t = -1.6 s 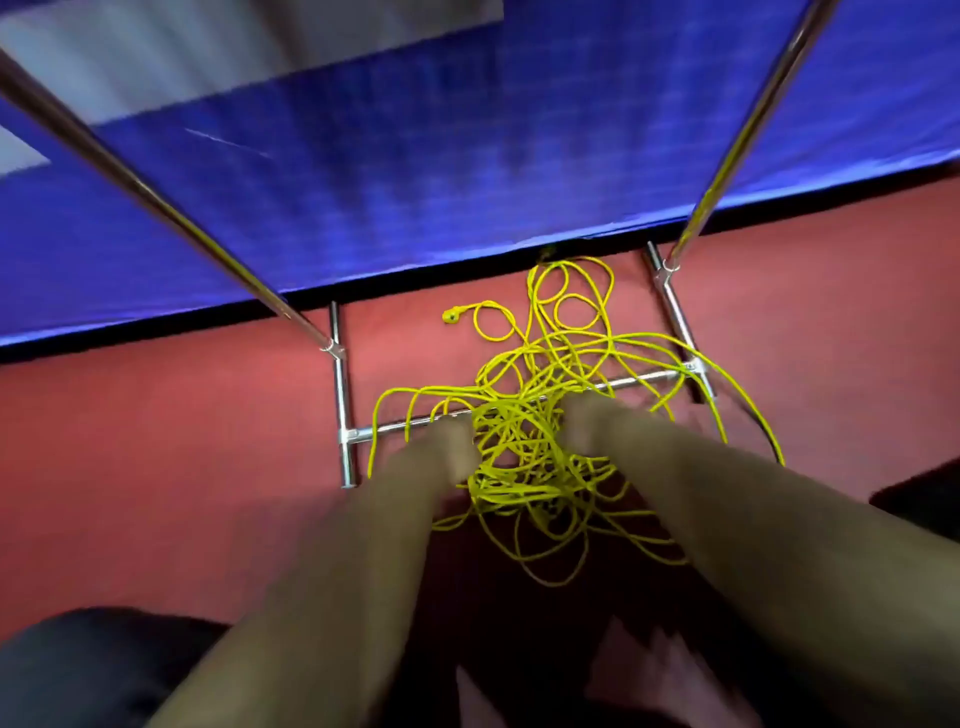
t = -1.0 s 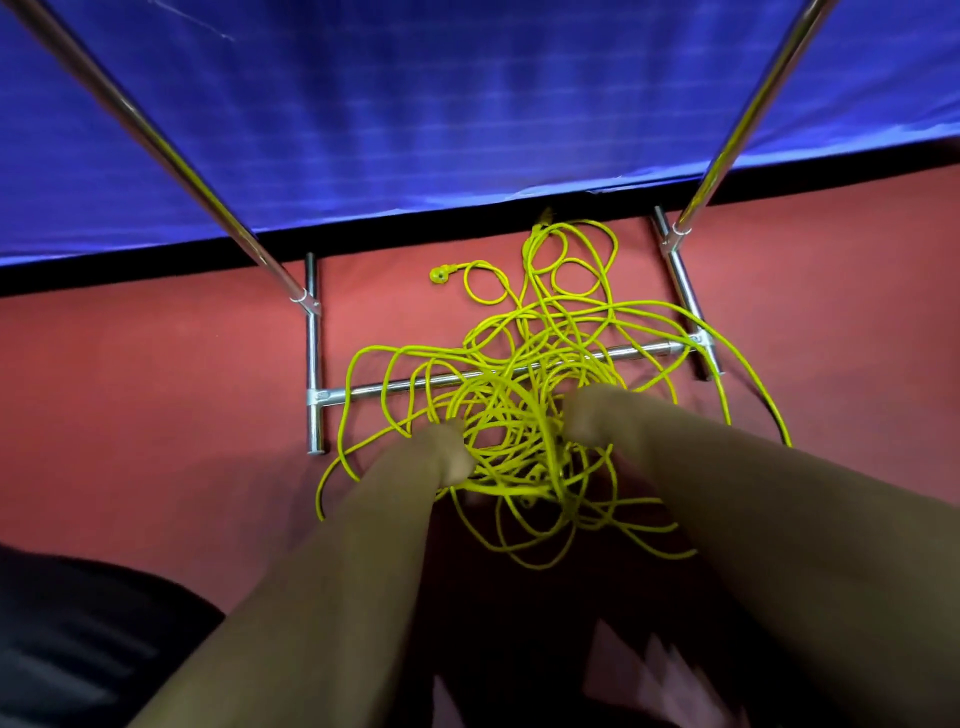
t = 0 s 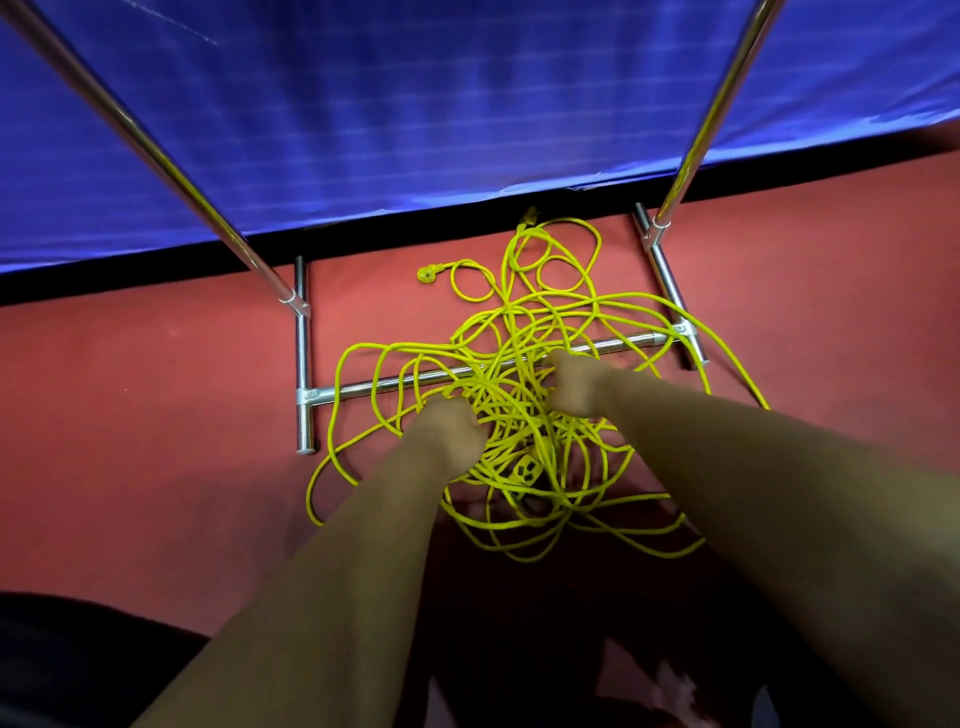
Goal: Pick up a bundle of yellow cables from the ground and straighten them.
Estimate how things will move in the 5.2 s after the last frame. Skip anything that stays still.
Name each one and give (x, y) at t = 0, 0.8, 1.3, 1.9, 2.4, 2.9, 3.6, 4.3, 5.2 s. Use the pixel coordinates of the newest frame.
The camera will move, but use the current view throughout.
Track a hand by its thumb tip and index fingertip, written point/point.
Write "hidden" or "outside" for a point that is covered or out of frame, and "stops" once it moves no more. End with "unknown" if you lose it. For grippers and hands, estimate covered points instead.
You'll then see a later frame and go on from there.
bundle of yellow extension cables: (518, 402) (521, 419) (520, 408) (517, 406) (525, 402) (509, 408) (444, 481) (517, 457) (529, 429)
left hand: (474, 425)/(469, 425) (480, 406)/(456, 410) (473, 342)/(464, 350) (487, 308)/(509, 307) (477, 306)/(480, 301) (473, 246)/(460, 254) unknown
right hand: (551, 398)/(557, 371) (563, 382)/(570, 379) (577, 347)/(580, 343) (579, 346)/(590, 314) (587, 359)/(585, 326) (522, 302)/(533, 259) outside outside outside

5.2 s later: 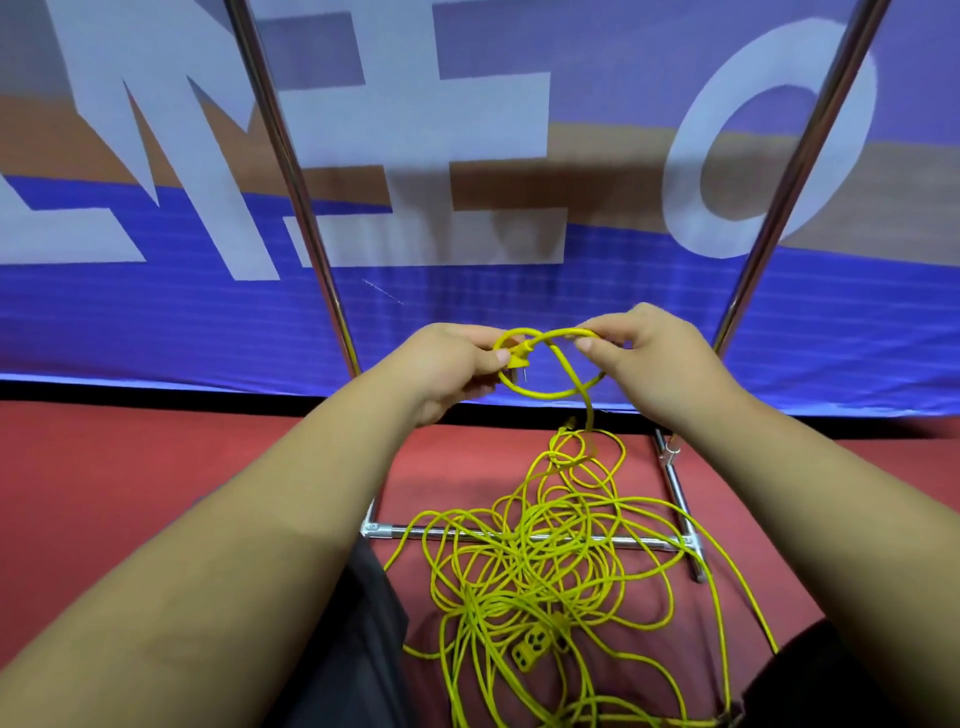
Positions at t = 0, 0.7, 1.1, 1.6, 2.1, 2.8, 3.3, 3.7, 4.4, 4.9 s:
bundle of yellow extension cables: (537, 555) (541, 558) (538, 558) (533, 563) (540, 575) (553, 560) (572, 557) (569, 548) (548, 558) (554, 556)
left hand: (502, 363)/(523, 351) (510, 343)/(512, 325) (487, 319)/(509, 310) (463, 325)/(449, 346) (547, 391)/(541, 412) (550, 359)/(552, 338) (568, 521)/(567, 492) (553, 383)/(550, 411) (501, 345)/(508, 331) (547, 425)/(538, 435)
right hand: (581, 336)/(567, 337) (632, 353)/(607, 324) (604, 390)/(574, 351) (589, 452)/(599, 439) (574, 372)/(569, 368) (582, 368)/(586, 376) (673, 211)/(629, 224) (620, 303)/(631, 316) (557, 373)/(554, 393) (676, 265)/(636, 287)

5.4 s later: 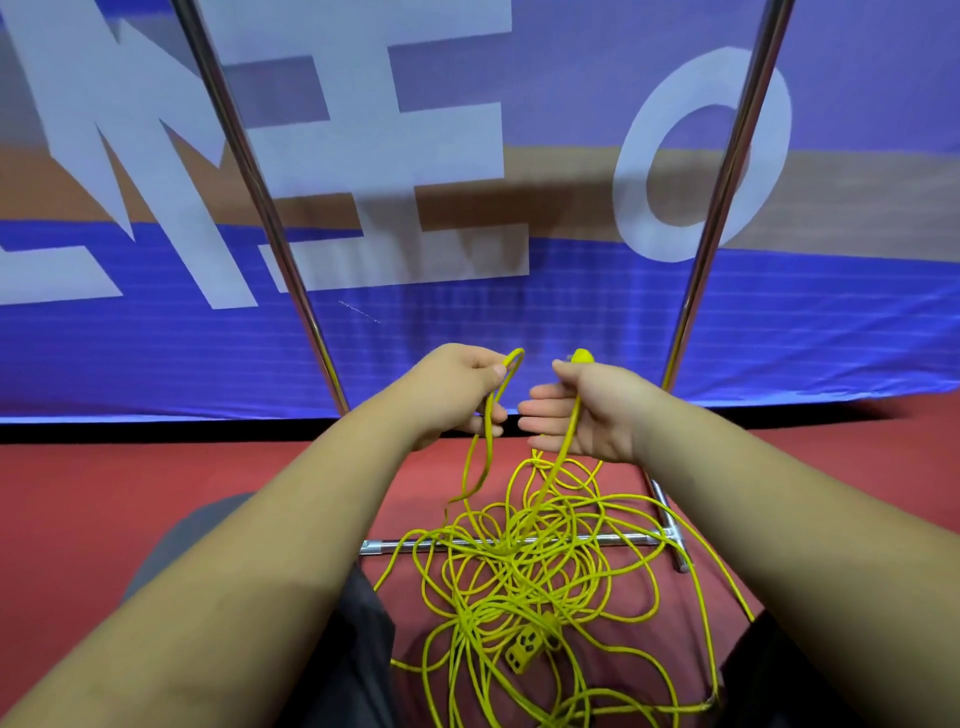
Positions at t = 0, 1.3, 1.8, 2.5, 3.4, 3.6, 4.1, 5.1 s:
bundle of yellow extension cables: (528, 555) (540, 553) (525, 547) (520, 525) (527, 527) (512, 521) (520, 524) (523, 530)
left hand: (502, 367)/(515, 375) (455, 455)/(451, 472) (477, 299)/(479, 307) (456, 363)/(465, 368) (441, 362)/(445, 377) (450, 330)/(461, 338) (425, 435)/(453, 436) (542, 412)/(545, 427)
right hand: (553, 368)/(530, 401) (589, 304)/(560, 308) (509, 370)/(505, 379) (522, 317)/(508, 336) (572, 302)/(557, 319) (551, 331)/(535, 338) (536, 317)/(518, 334) (576, 319)/(555, 329)

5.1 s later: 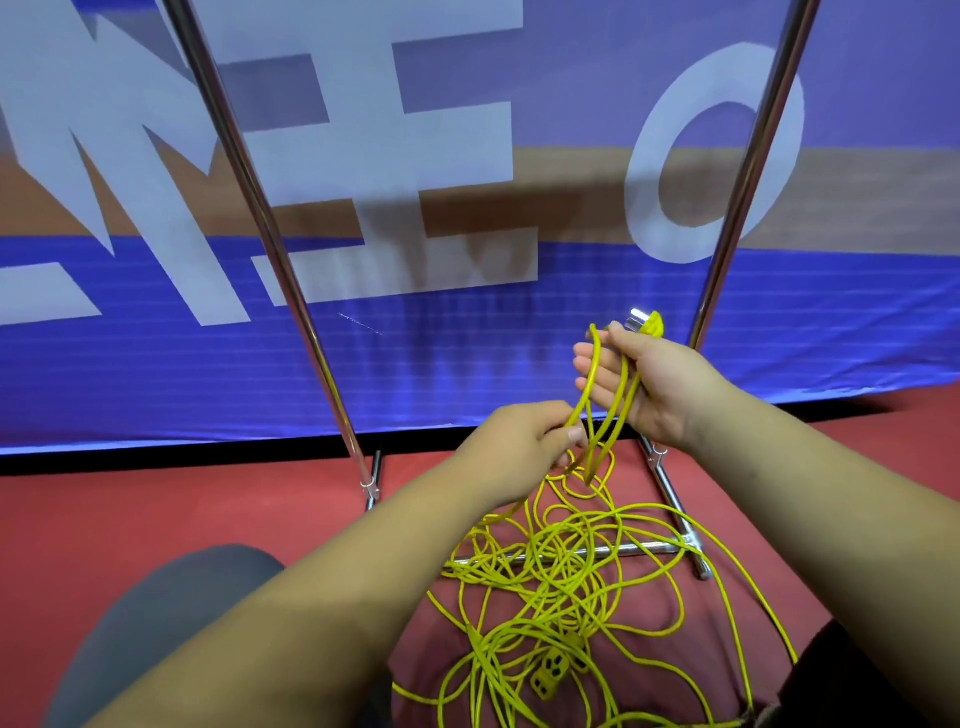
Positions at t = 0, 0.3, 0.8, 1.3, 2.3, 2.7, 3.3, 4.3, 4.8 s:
bundle of yellow extension cables: (562, 555) (563, 558) (562, 554) (563, 555) (554, 535) (557, 542) (566, 545) (583, 491) (583, 487)
left hand: (575, 426)/(578, 443) (603, 474)/(591, 493) (449, 530)/(470, 544) (488, 430)/(487, 431) (478, 260)/(482, 247) (404, 389)/(427, 370) (559, 505)/(530, 449) (586, 456)/(569, 363) (511, 327)/(536, 303)
right hand: (605, 326)/(582, 338) (609, 332)/(590, 348) (602, 307)/(583, 333) (582, 349)/(573, 360) (548, 362)/(546, 378) (574, 339)/(558, 358) (586, 295)/(572, 314) (654, 68)/(635, 69) outside/(724, 3)

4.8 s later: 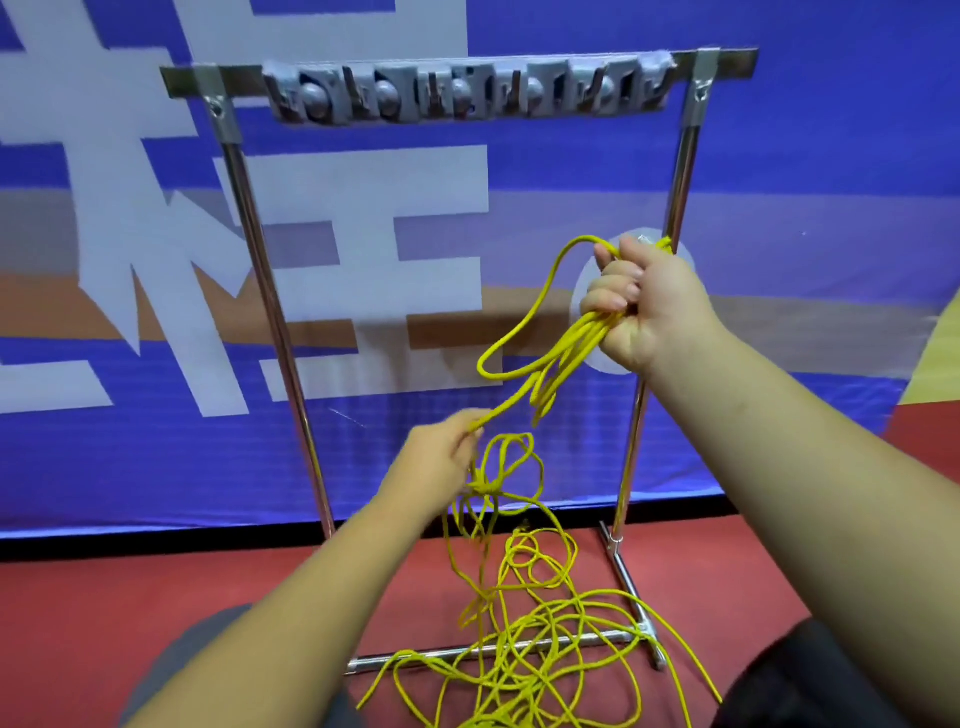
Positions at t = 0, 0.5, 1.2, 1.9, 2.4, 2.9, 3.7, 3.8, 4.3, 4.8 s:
bundle of yellow extension cables: (525, 563) (508, 586) (530, 604) (517, 614) (505, 605) (501, 610) (507, 620) stops
left hand: (474, 433)/(493, 415) (431, 324)/(447, 319) (436, 489)/(439, 496) (424, 454)/(434, 468) (475, 462)/(485, 477) (454, 416)/(468, 433) (441, 421)/(437, 433) (459, 441)/(446, 441) (545, 514)/(533, 517) (521, 468)/(519, 490)
right hand: (615, 243)/(597, 251) (588, 317)/(573, 327) (565, 390)/(560, 405) (541, 428)/(552, 436) (527, 446)/(527, 449) (493, 455)/(494, 471) (519, 427)/(520, 444) (528, 425)/(527, 441) (555, 412)/(544, 429) (534, 418)/(524, 436)

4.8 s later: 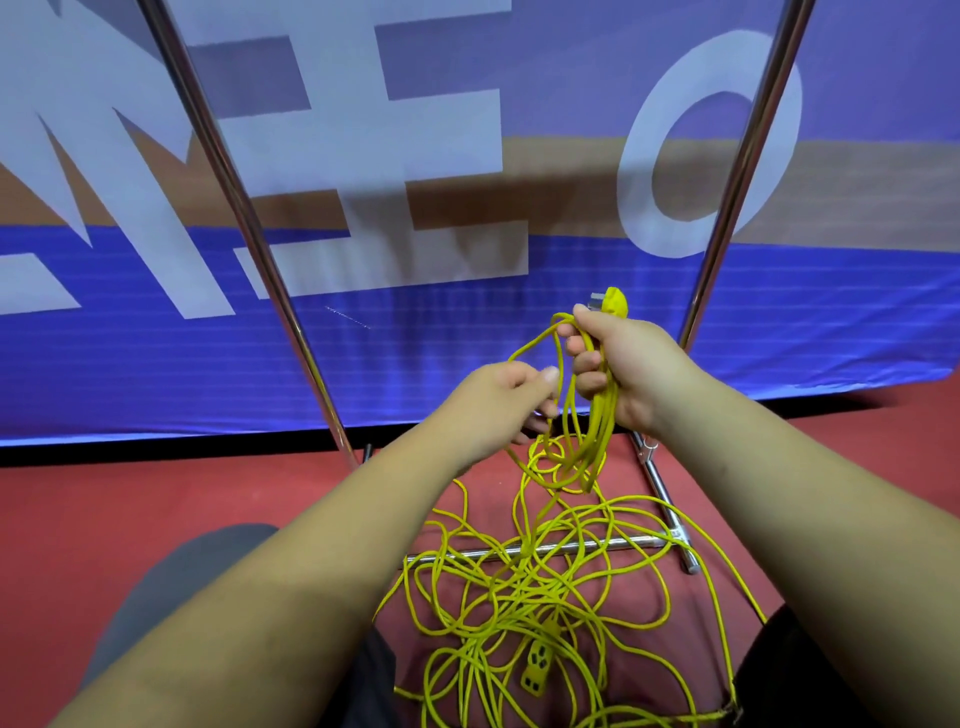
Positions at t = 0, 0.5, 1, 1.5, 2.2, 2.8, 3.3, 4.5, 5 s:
bundle of yellow extension cables: (537, 543) (542, 542) (549, 531) (551, 539) (576, 550) (564, 545) (546, 543) (565, 539) (562, 555)
left hand: (555, 371)/(552, 399) (533, 372)/(534, 352) (537, 351)/(523, 367) (534, 388)/(521, 403) (478, 553)/(494, 568) (513, 320)/(511, 339) (497, 311)/(504, 311) (498, 583)/(520, 594) (492, 427)/(489, 437)
right hand: (572, 309)/(560, 332) (560, 332)/(546, 349) (564, 335)/(557, 362) (590, 304)/(602, 328) (665, 265)/(673, 286) (593, 306)/(624, 337) (542, 335)/(531, 359) (630, 281)/(621, 287) (604, 298)/(629, 325)

